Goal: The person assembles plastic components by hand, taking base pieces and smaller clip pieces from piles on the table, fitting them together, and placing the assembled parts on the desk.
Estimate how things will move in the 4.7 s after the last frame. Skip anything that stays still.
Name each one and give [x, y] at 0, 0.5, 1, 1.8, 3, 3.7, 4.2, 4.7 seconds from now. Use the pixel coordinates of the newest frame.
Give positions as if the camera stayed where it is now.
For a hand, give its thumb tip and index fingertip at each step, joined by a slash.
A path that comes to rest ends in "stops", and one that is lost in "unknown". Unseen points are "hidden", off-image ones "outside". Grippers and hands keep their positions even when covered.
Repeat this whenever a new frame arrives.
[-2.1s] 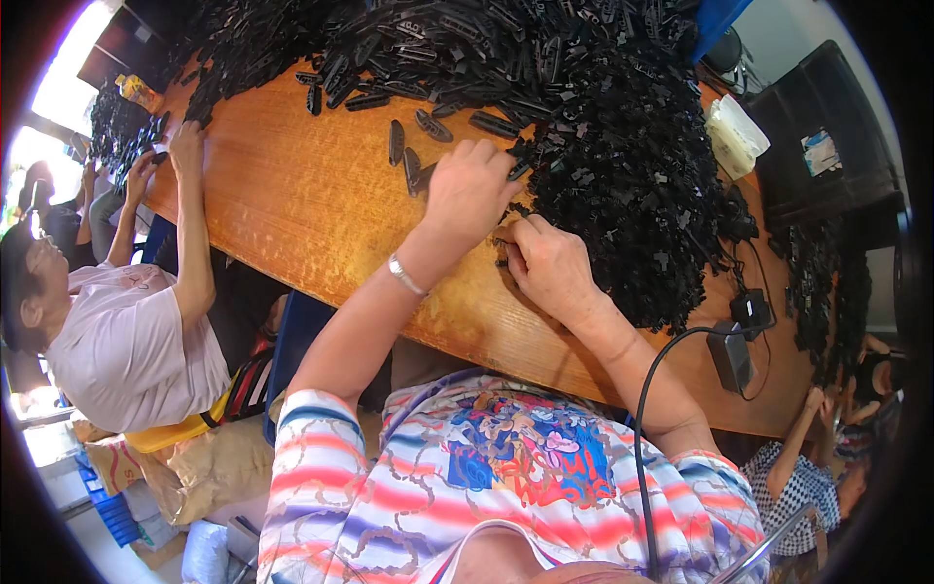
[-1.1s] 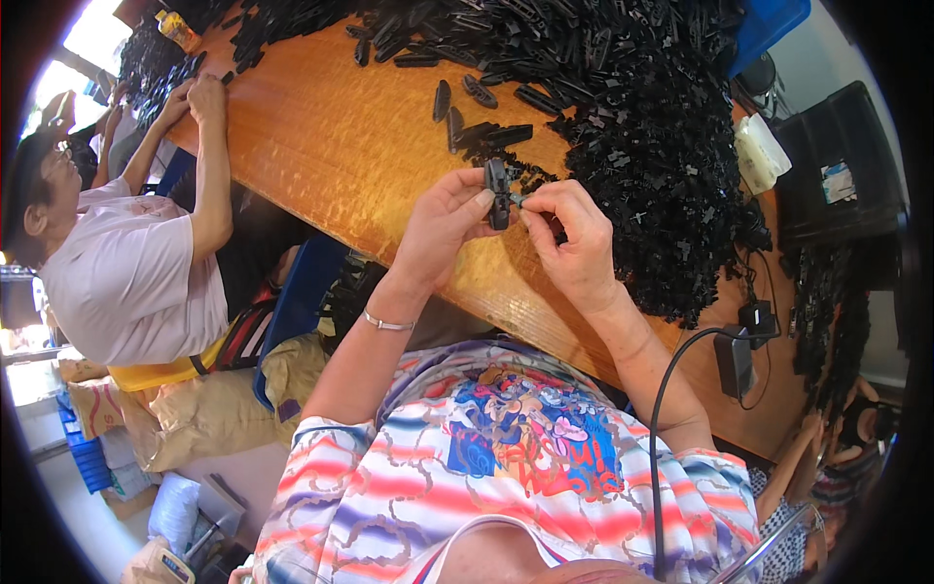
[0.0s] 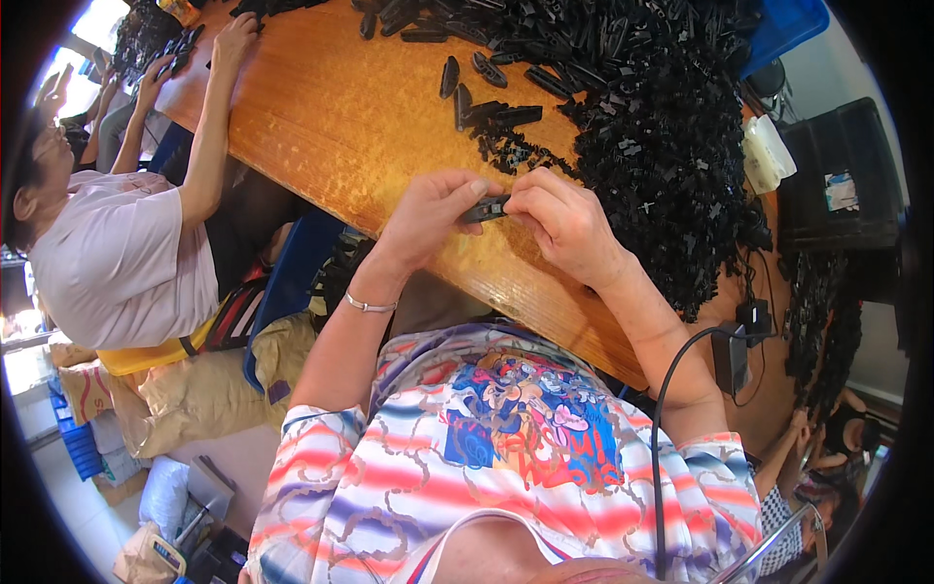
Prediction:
black oblong plastic base: [485, 209] [474, 224] [457, 240] hidden hidden hidden hidden hidden
black oblong plastic base: [520, 115] [520, 115] [520, 115] [527, 119] [484, 145] [480, 165] [404, 221] hidden
small black clip piece: [498, 207] [482, 222] hidden hidden hidden hidden hidden hidden
small black clip piece: hidden hidden hidden hidden [500, 156] [492, 178] hidden hidden
left hand: [482, 181]/[499, 190] [475, 196]/[490, 211] [452, 255]/[460, 225] [515, 128]/[512, 116] [487, 152]/[483, 118] [481, 176]/[475, 138] [414, 233]/[410, 209] [453, 116]/[441, 105]
right hand: [520, 214]/[518, 210] [508, 234]/[501, 228] [465, 258]/[477, 236] [510, 196]/[507, 184] [509, 162]/[511, 154] [504, 182]/[508, 172] [430, 248]/[437, 231] [490, 152]/[495, 146]

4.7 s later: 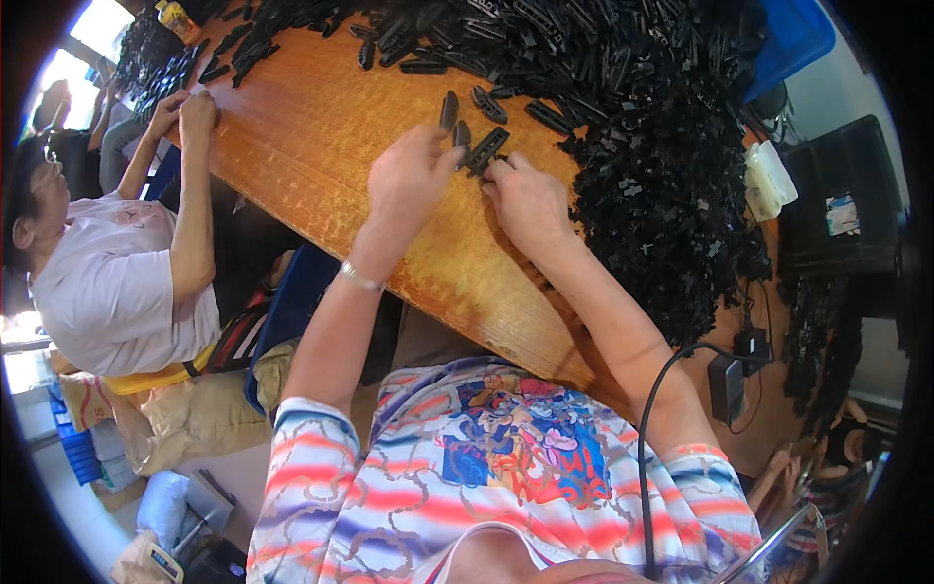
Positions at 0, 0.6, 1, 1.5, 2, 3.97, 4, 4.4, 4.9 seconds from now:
black oblong plastic base: [461, 142] [441, 169] [445, 197] [458, 208] [455, 209] hidden hidden hidden hidden
black oblong plastic base: [486, 149] [486, 149] [486, 149] [486, 149] [486, 149] [486, 149] [486, 149] [494, 138] [467, 163]
small black clip piece: hidden [502, 195] [502, 190] [486, 211] [475, 224] hidden hidden hidden hidden
left hand: [451, 154]/[440, 143] [434, 171]/[437, 155] [439, 203]/[445, 171] [452, 211]/[456, 182] [445, 204]/[457, 181] [374, 250]/[372, 243] [399, 228]/[396, 219] [486, 152]/[481, 135] [449, 168]/[460, 149]
right hand: [489, 190]/[494, 183] [512, 199]/[512, 194] [507, 200]/[509, 191] [483, 227]/[503, 218] [485, 233]/[492, 227] [511, 217]/[509, 212] [517, 204]/[517, 200] [502, 177]/[506, 170] [490, 184]/[502, 174]

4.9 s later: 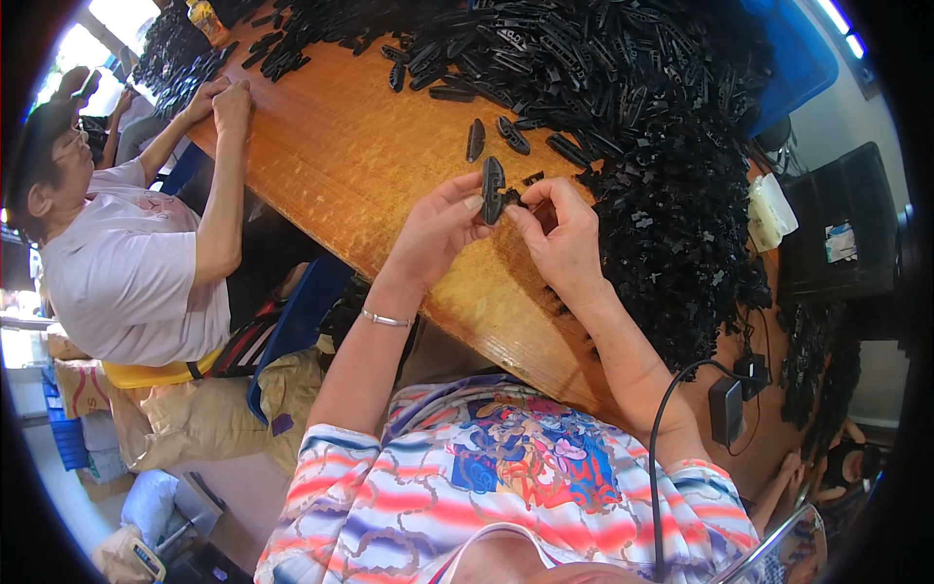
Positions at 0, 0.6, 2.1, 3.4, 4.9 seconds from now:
black oblong plastic base: [492, 191] [499, 202] [453, 272] hidden hidden
black oblong plastic base: [476, 140] [476, 140] [476, 140] [502, 205] hidden
left hand: [476, 195]/[485, 177] [486, 208]/[495, 191] [462, 285]/[463, 257] [488, 205]/[489, 190] [364, 333]/[364, 311]
right hand: [513, 213]/[525, 203] [521, 223]/[526, 215] [464, 300]/[477, 293] [523, 224]/[534, 217] [496, 300]/[507, 290]

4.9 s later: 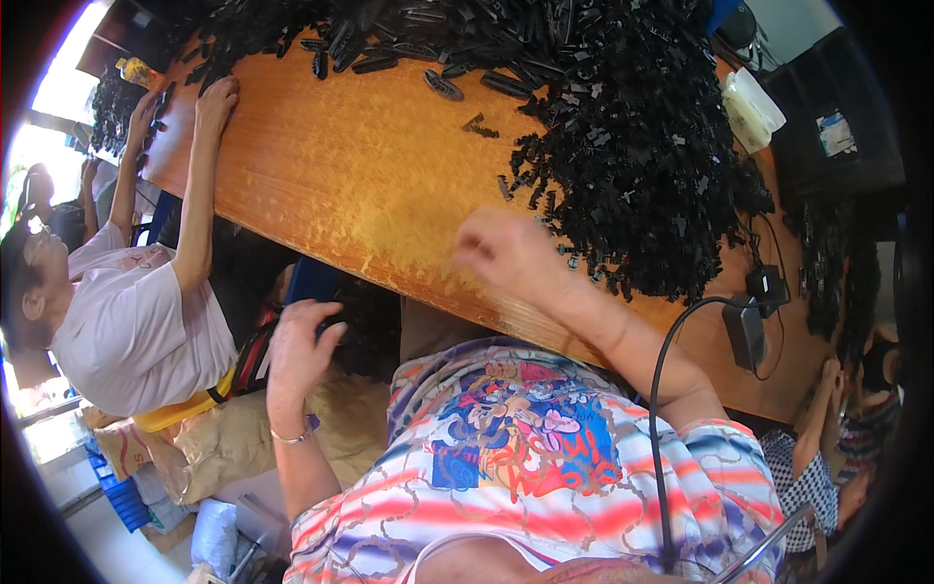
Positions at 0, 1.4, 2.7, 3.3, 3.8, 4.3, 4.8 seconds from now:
black oblong plastic base: [444, 85] [466, 158] [431, 240] hidden hidden hidden hidden
bunch of black plastic bases: hidden hidden hidden [357, 59] [367, 55] [407, 95] [386, 145]
left hand: [340, 323]/[336, 301] [451, 160]/[455, 135] [429, 257]/[432, 231] [339, 83]/[333, 72] [376, 21]/[357, 8] [410, 69]/[393, 52] outside
right hand: [458, 260]/[468, 247] [480, 176]/[487, 168] [441, 258]/[443, 236] [486, 152]/[491, 143] [481, 160]/[482, 149] [479, 159]/[479, 147] [475, 167]/[478, 152]

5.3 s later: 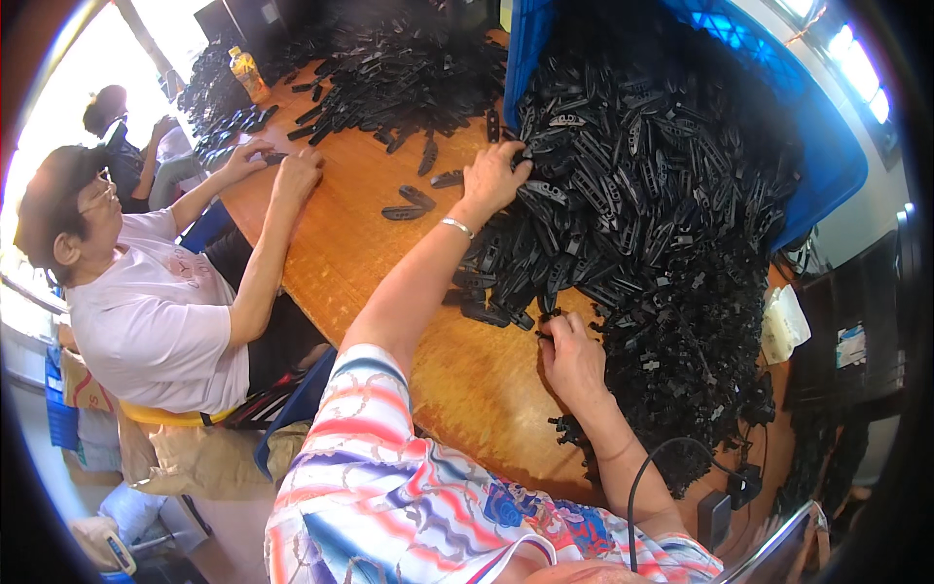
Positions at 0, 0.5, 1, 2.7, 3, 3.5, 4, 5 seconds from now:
left hand: [530, 167]/[517, 147] [493, 127]/[486, 121] [504, 172]/[511, 167] [475, 182]/[470, 171] [449, 166]/[438, 140] [477, 171]/[468, 173] [469, 123]/[461, 116] [469, 409]/[471, 401]
right hand: [542, 343]/[549, 331] [541, 345]/[547, 336] [541, 344]/[548, 334] [548, 345]/[553, 337] [546, 343]/[551, 334] [547, 342]/[553, 334] [545, 345]/[550, 336] [514, 412]/[534, 405]

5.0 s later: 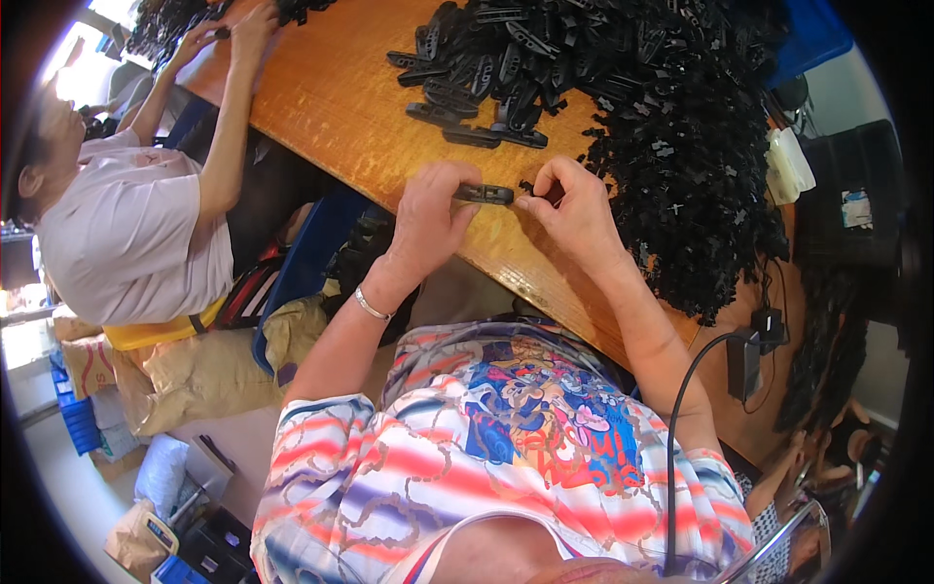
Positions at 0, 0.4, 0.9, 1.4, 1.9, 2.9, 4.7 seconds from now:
black oblong plastic base: [471, 137] [471, 137] [471, 137] [471, 137] [471, 137] [480, 136] [486, 189]
small black clip piece: [525, 188] [502, 201] [514, 194] [492, 190] hidden hidden hidden
left hand: [471, 206]/[472, 191] [467, 205]/[466, 183] [489, 237]/[488, 216] [472, 193]/[476, 172] [482, 190]/[475, 181] [468, 144]/[471, 128] [472, 199]/[467, 183]
right hand: [523, 203]/[544, 192] [506, 212]/[521, 204] [519, 206]/[529, 200] [499, 196]/[505, 188] [503, 193]/[518, 189] [583, 166]/[577, 159] [515, 203]/[524, 196]

